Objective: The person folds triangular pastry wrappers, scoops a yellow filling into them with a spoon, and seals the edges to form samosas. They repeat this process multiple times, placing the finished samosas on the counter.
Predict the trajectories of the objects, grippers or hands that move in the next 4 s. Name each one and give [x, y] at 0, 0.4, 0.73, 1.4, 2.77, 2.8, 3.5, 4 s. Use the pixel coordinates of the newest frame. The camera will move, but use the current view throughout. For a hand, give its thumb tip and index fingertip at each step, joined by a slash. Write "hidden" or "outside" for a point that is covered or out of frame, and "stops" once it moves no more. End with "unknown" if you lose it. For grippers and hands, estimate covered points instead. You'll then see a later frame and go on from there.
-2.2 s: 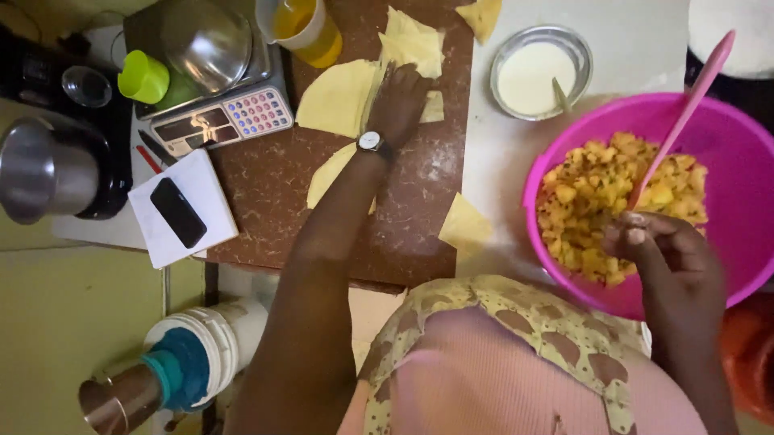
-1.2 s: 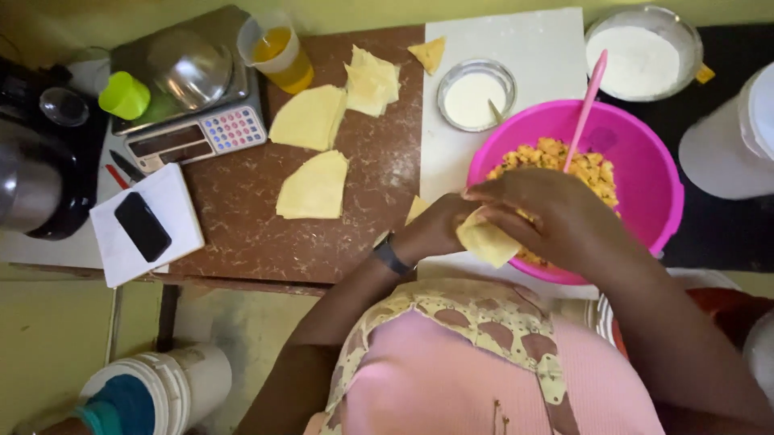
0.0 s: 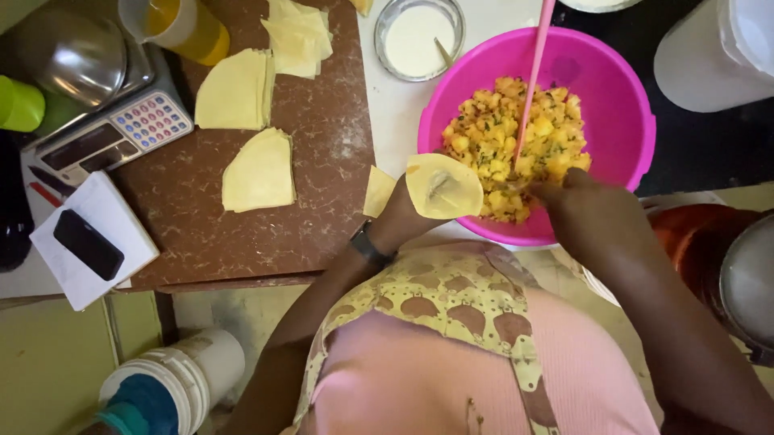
metal spoon: [520, 187] [514, 206] [508, 202] [498, 196] hidden hidden hidden [495, 206]
left hand: [468, 228]/[471, 179] [474, 219]/[470, 173] [475, 212]/[466, 167] [463, 200]/[450, 160] [470, 201]/[458, 158] [470, 202]/[458, 158] [468, 195]/[457, 152] [472, 201]/[461, 159]
right hand: [560, 215]/[532, 186] [527, 216]/[533, 222] [525, 228]/[523, 228] [517, 204]/[515, 203] [504, 206]/[505, 194] [500, 213]/[498, 200] [522, 214]/[525, 204] [513, 210]/[512, 205]

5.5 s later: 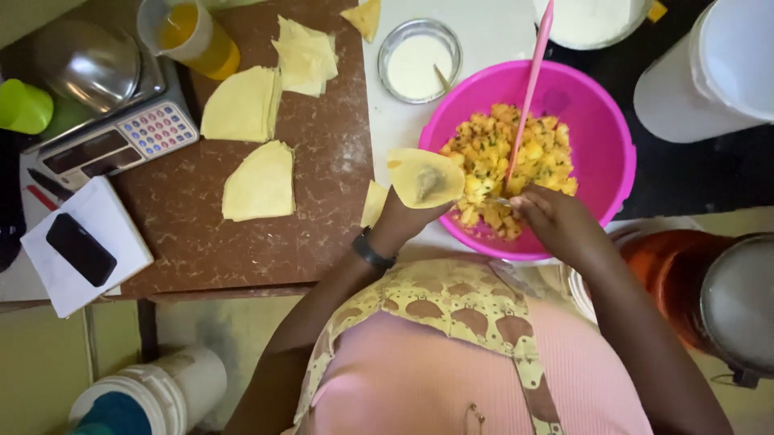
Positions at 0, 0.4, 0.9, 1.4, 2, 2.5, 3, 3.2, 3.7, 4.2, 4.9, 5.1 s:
pastry wrapper cone: [424, 178] [462, 179] [464, 180] [467, 177] [478, 181] [478, 183] [489, 184] [483, 191] [439, 171] [431, 168] stops
metal spoon: [498, 201] [518, 179] [575, 175] [549, 194] [542, 150] [544, 159] [544, 153] [548, 156] [581, 131] hidden hidden hidden
left hand: [450, 203]/[433, 159] [489, 216]/[487, 170] [489, 214]/[480, 172] [496, 201]/[486, 160] [501, 209]/[481, 142] [500, 206]/[492, 168] [505, 217]/[502, 175] [504, 223]/[500, 179] [465, 204]/[459, 167] [460, 199]/[435, 160] stops
right hand: [516, 207]/[518, 220] [536, 203]/[539, 193] [545, 190]/[551, 185] [525, 193]/[532, 193] [519, 150]/[535, 157] [524, 158]/[530, 167] [512, 155]/[524, 168] [529, 157]/[536, 171] [588, 142]/[557, 156] [494, 215]/[491, 208] [522, 211]/[526, 215] [515, 218]/[520, 225]

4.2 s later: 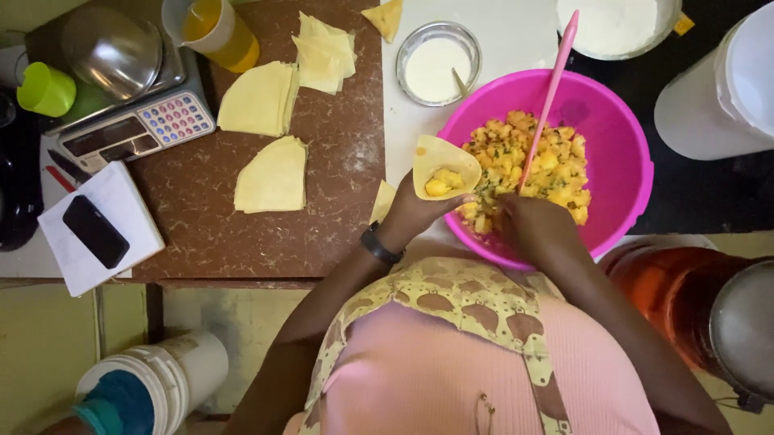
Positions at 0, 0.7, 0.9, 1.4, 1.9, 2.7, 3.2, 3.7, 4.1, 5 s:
pastry wrapper cone: [444, 169] [442, 171] [444, 171] [445, 172] [445, 170] [456, 174] [477, 175] [481, 150] [482, 149] [485, 173]
metal spoon: hidden hidden hidden [509, 221] [505, 218] [525, 187] [570, 166] [519, 212] [521, 217] [559, 152]
left hand: [471, 201]/[448, 161] [471, 201]/[449, 161] [469, 199]/[451, 161] [471, 199]/[447, 162] [472, 199]/[451, 162] [480, 209]/[472, 173] [500, 203]/[481, 153] [504, 175]/[479, 130] [502, 167]/[489, 128] [515, 215]/[494, 149]
right hand: [504, 220]/[502, 213] [534, 218]/[537, 222] [525, 225]/[530, 232] [518, 223]/[522, 229] [520, 235]/[525, 233] [547, 203]/[540, 194] [544, 179]/[558, 175] [502, 215]/[511, 199] [514, 200]/[511, 188] [547, 159]/[561, 164]

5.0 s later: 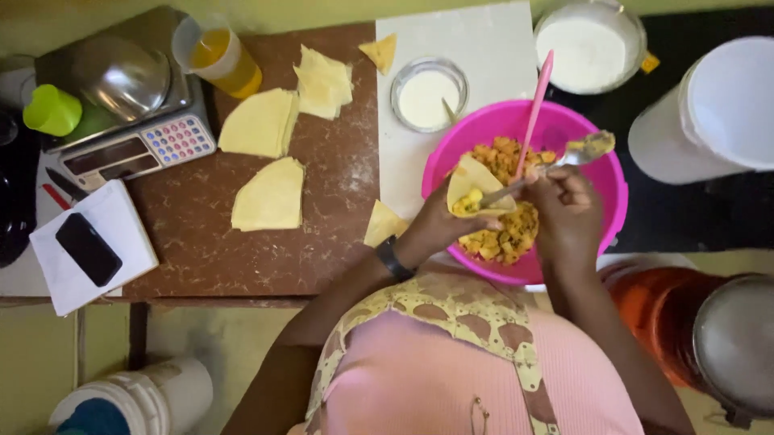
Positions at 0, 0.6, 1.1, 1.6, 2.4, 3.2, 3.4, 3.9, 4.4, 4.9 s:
pastry wrapper cone: [476, 190] [465, 182] [457, 185] [466, 196] [470, 189] [484, 186] [483, 175] [473, 174] stops
metal spoon: [544, 170] [545, 234] [524, 232] [493, 234] [516, 190] [573, 199] [500, 224] [500, 234] [505, 223] [497, 234]
left hand: [506, 229]/[485, 168] [477, 218]/[480, 188] [475, 214]/[468, 175] [473, 222]/[466, 181] [483, 223]/[482, 183] [502, 213]/[492, 165] [498, 201]/[492, 157] [497, 182]/[485, 151] [487, 195]/[475, 156] [479, 202]/[470, 155]
right hand: [534, 176]/[546, 181] [577, 252]/[568, 242] [528, 251]/[530, 248] [500, 246]/[498, 242] [543, 208]/[529, 196] [549, 193]/[550, 197] [493, 224]/[496, 209] [500, 227]/[473, 205] [507, 238]/[502, 212] [514, 265]/[493, 223]

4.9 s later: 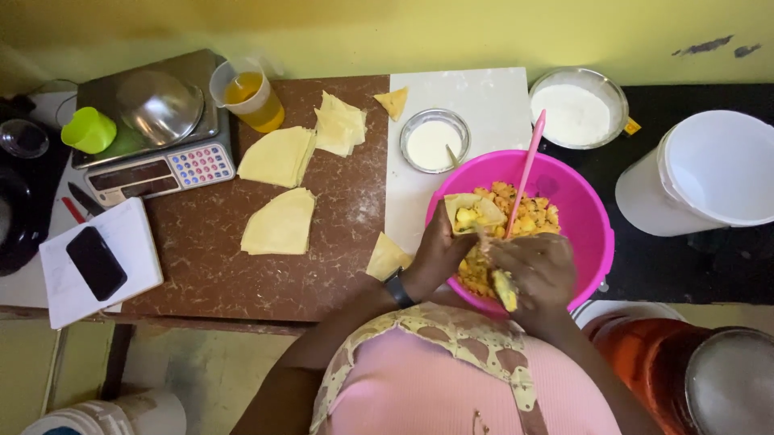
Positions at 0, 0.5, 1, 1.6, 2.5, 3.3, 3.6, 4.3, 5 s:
pastry wrapper cone: [472, 214] [476, 224] [472, 228] [464, 229] [467, 234] [464, 227] [468, 228] [466, 235] [470, 240]
metal spoon: [495, 266] [540, 231] [528, 241] [552, 257] [568, 238] [558, 228] [571, 235] [515, 231] [551, 253]
left hand: [478, 238]/[471, 196] [489, 244]/[487, 214] [484, 245]/[487, 216] [469, 246]/[476, 221] [485, 255]/[470, 216] [479, 248]/[471, 214] [474, 247]/[468, 213] [479, 252]/[476, 223] [483, 258]/[480, 223]
right hand: [510, 294]/[491, 256] [535, 234]/[533, 236] [512, 240]/[511, 237] [516, 251]/[526, 245] [555, 241]/[554, 257] [564, 230]/[558, 231] [556, 231]/[550, 229] [516, 231]/[513, 234] [517, 242]/[522, 262]

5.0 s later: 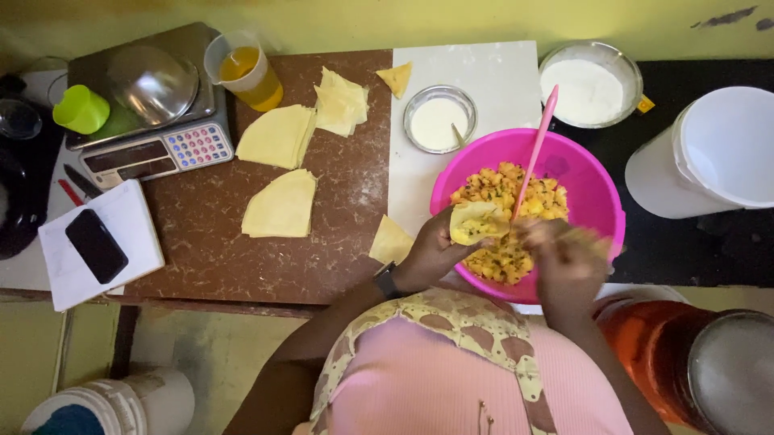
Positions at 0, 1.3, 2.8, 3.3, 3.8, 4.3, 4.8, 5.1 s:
metal spoon: [562, 237] [545, 214] [527, 218] [595, 211] [541, 207] [536, 209] [541, 213] [530, 219]
right hand: [527, 225]/[531, 245] [551, 214]/[543, 209] [525, 217]/[520, 222] [588, 204]/[582, 203] [544, 206]/[538, 207] [535, 209]/[536, 216] [535, 213]/[537, 225] [523, 219]/[525, 232]

